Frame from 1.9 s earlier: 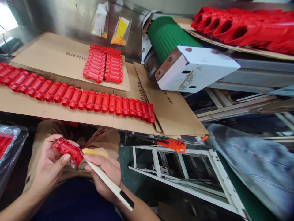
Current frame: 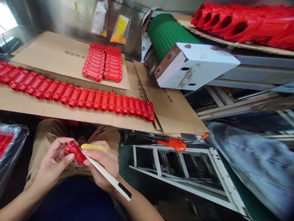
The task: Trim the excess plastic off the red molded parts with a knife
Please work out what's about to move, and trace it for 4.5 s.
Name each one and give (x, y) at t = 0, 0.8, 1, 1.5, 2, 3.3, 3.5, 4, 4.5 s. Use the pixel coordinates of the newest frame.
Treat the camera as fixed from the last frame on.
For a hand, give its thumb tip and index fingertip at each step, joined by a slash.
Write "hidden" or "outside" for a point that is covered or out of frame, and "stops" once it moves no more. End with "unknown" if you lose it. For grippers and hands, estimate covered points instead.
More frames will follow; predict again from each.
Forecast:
cream-handled trimming knife: (107, 176) (106, 178) (109, 183) (110, 179) (95, 191) (117, 158) (119, 158) (117, 158) (108, 169)
left hand: (76, 151)/(73, 141) (79, 154)/(74, 144) (78, 154)/(74, 144) (79, 155)/(75, 144) (77, 154)/(72, 148) (74, 147)/(78, 139) (74, 148)/(78, 139) (79, 153)/(76, 141) (77, 155)/(75, 143)
right hand: (86, 162)/(82, 154) (85, 160)/(82, 154) (88, 161)/(84, 154) (87, 163)/(83, 155) (81, 160)/(76, 155) (104, 159)/(98, 154) (105, 160)/(100, 155) (92, 149)/(86, 145) (90, 146)/(86, 152)

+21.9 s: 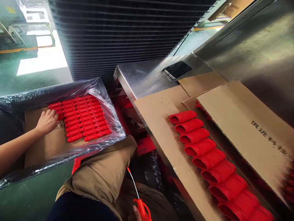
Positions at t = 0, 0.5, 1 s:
left hand: (58, 120)/(56, 116) (77, 146)/(77, 140) (96, 130)/(93, 133)

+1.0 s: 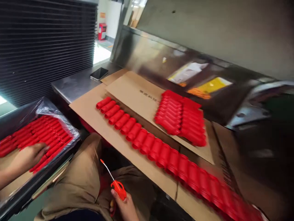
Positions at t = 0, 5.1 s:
bunch of red molded parts: (112, 110) (5, 146)
left hand: (50, 140)/(51, 145) (14, 155)/(6, 132)

